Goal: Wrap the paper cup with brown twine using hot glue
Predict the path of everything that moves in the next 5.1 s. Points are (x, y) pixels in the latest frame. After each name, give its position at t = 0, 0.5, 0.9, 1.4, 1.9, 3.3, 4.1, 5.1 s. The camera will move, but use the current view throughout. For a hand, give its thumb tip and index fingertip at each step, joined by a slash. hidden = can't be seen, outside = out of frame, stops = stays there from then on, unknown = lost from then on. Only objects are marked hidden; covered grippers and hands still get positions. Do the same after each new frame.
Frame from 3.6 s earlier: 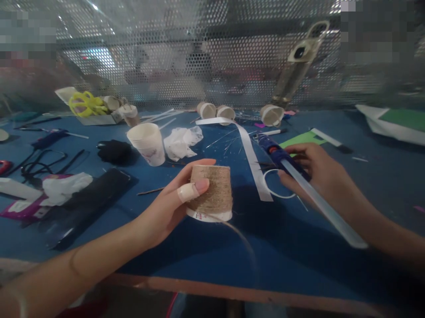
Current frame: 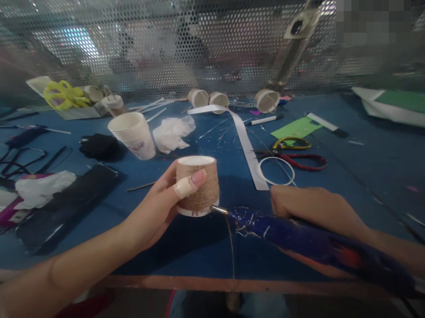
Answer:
twine-wrapped paper cup: (198, 186) (196, 184) (200, 184) (201, 182) (199, 183) (199, 180) (186, 180) (191, 184)
blue hot glue gun: (309, 242) (307, 232) (309, 233) (313, 234) (313, 232) (276, 193) (251, 170) (251, 170)
brown twine strand: (232, 245) (232, 242) (234, 243) (235, 240) (231, 240) (229, 237) (214, 236) (223, 211)
left hand: (202, 166)/(208, 164) (192, 161)/(205, 161) (198, 163)/(206, 157) (197, 153)/(201, 151) (196, 154)/(198, 151) (193, 152)/(196, 149) (182, 155)/(186, 148) (194, 165)/(192, 154)

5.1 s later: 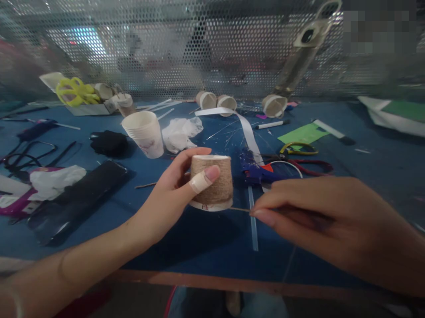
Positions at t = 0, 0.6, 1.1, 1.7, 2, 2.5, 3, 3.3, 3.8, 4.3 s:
twine-wrapped paper cup: (211, 183) (217, 185) (224, 187) (227, 189) (228, 190) (223, 193) (223, 191) (230, 199) (204, 170) (212, 179)
brown twine strand: (244, 210) (246, 204) (251, 205) (253, 207) (254, 207) (244, 213) (245, 212) (246, 215) (248, 221) (254, 227)
left hand: (217, 164)/(211, 154) (222, 159)/(219, 154) (224, 162)/(223, 156) (227, 163)/(225, 155) (228, 163)/(227, 155) (232, 180)/(224, 155) (231, 173)/(226, 163) (242, 196)/(233, 164) (200, 149)/(211, 146) (212, 147)/(215, 154)
right hand: (258, 208)/(261, 223) (254, 203)/(259, 217) (256, 202)/(263, 217) (256, 203)/(264, 220) (255, 204)/(262, 219) (245, 213)/(258, 227) (248, 210)/(257, 225) (247, 215)/(253, 228) (270, 176)/(262, 168) (279, 176)/(269, 166)

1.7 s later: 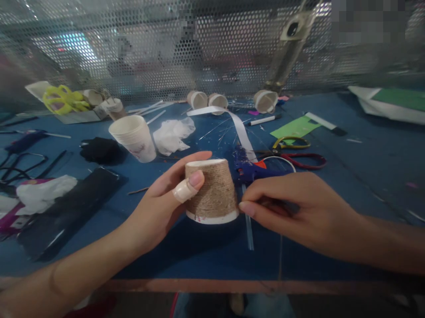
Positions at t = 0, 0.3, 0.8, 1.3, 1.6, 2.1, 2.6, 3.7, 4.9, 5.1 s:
twine-wrapped paper cup: (211, 192) (211, 192) (207, 196) (206, 194) (213, 203) (187, 173) (196, 182) (196, 180) (202, 186) (203, 186)
blue hot glue gun: (254, 170) (254, 170) (254, 170) (254, 170) (254, 170) (250, 170) (257, 167) hidden (316, 221) (317, 222)
brown twine strand: (239, 208) (239, 208) (231, 215) (231, 214) (231, 217) (231, 224) (239, 229) (236, 233) (246, 237) (246, 237)
left hand: (205, 166)/(209, 156) (207, 166)/(212, 156) (213, 183)/(209, 156) (210, 176)/(211, 164) (221, 199)/(217, 166) (179, 153)/(194, 148) (190, 150)/(200, 156) (189, 155)/(205, 161) (195, 159)/(205, 160) (196, 158)/(205, 159)
right hand: (241, 204)/(250, 221) (240, 205)/(248, 220) (231, 214)/(245, 228) (233, 212)/(243, 226) (234, 216)/(242, 229) (258, 174)/(251, 166) (268, 173)/(259, 164) unknown

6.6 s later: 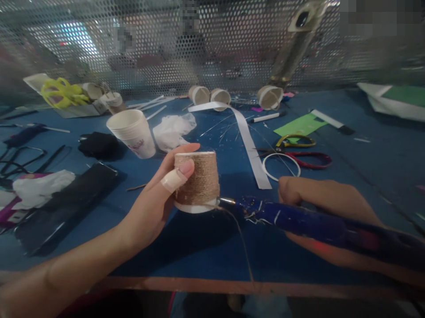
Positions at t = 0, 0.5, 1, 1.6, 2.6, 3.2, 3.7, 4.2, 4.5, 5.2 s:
twine-wrapped paper cup: (197, 182) (195, 183) (200, 185) (200, 183) (203, 185) (203, 185) (201, 185) (195, 179) (194, 181) (184, 182)
blue hot glue gun: (317, 227) (317, 227) (318, 237) (322, 233) (313, 247) (311, 247) (310, 245) (301, 214) (264, 177) (256, 174)
brown twine strand: (242, 237) (231, 238) (239, 240) (226, 241) (244, 254) (245, 254) (236, 246) (226, 236) (227, 239) (208, 222)
left hand: (196, 153)/(198, 149) (198, 155)/(201, 152) (200, 155)/(203, 151) (193, 153)/(200, 148) (214, 171)/(202, 162) (214, 176)/(203, 163) (207, 169)/(200, 158) (196, 154)/(195, 150) (196, 155)/(195, 151) (189, 156)/(188, 152)
right hand: (280, 210)/(300, 221) (280, 212)/(299, 218) (282, 213)/(295, 220) (282, 217)/(300, 222) (286, 209)/(296, 226) (286, 209)/(295, 226) (285, 207)/(297, 225) (283, 195)/(278, 198) (266, 182)/(264, 170) (208, 226)/(217, 257)

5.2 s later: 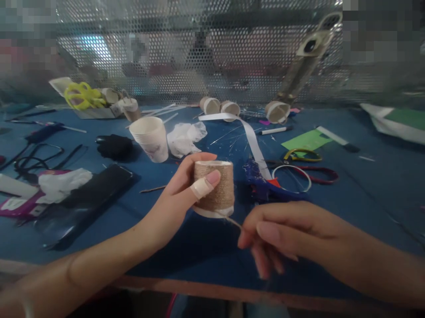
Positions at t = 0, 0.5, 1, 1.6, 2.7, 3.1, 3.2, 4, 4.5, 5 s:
twine-wrapped paper cup: (214, 189) (223, 194) (232, 198) (237, 200) (239, 199) (241, 200) (241, 199) (225, 199) (226, 202) (219, 185)
blue hot glue gun: (267, 187) (267, 187) (267, 187) (267, 187) (267, 187) (267, 187) (267, 187) (267, 187) (276, 182) (324, 168)
brown twine strand: (238, 226) (250, 223) (256, 220) (261, 218) (263, 217) (263, 217) (262, 215) (276, 232) (277, 243) (261, 242)
left hand: (224, 166)/(215, 162) (230, 173)/(224, 167) (240, 175)/(233, 172) (242, 177)/(236, 174) (239, 174)/(238, 171) (239, 174)/(239, 172) (239, 175)/(239, 172) (247, 178)/(231, 165) (226, 172)/(231, 162) (213, 160)/(223, 164)
right hand: (245, 229)/(244, 259) (255, 227)/(266, 245) (262, 220)/(273, 237) (264, 218)/(277, 236) (263, 216)/(277, 233) (265, 215)/(278, 231) (266, 214)/(278, 231) (265, 196)/(262, 191) (283, 191)/(276, 179) (289, 177)/(301, 179)

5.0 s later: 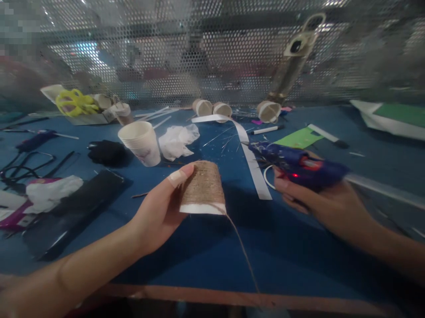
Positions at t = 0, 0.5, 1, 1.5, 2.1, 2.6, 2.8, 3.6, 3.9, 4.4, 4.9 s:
twine-wrapped paper cup: (203, 188) (203, 189) (204, 194) stops
blue hot glue gun: (302, 168) (316, 210) (316, 222) (317, 237) (317, 239) (317, 236) (317, 239) (319, 242) (318, 239) (319, 245) (318, 240)
brown twine strand: (242, 245) (246, 246) (249, 250) (259, 255) (256, 254) (251, 249) (252, 251) (249, 249) (242, 250) (252, 251) (245, 249)
left hand: (196, 164)/(207, 167) (199, 165)/(209, 165) (205, 166)/(208, 164) (211, 172)/(206, 161) (212, 175)/(203, 159) (206, 167)/(202, 158) (208, 166)/(205, 160) (208, 168)/(204, 160) (205, 166)/(202, 158) (209, 170)/(205, 160) (208, 169)/(205, 159)
right hand: (271, 177)/(283, 179) (271, 216)/(283, 222) (277, 224)/(299, 231) (280, 228)/(303, 234) (278, 227)/(303, 232) (278, 227)/(303, 234) (279, 230)/(307, 235) (279, 230)/(309, 235) (278, 227)/(306, 234) (278, 235)/(305, 237) (278, 229)/(306, 234)

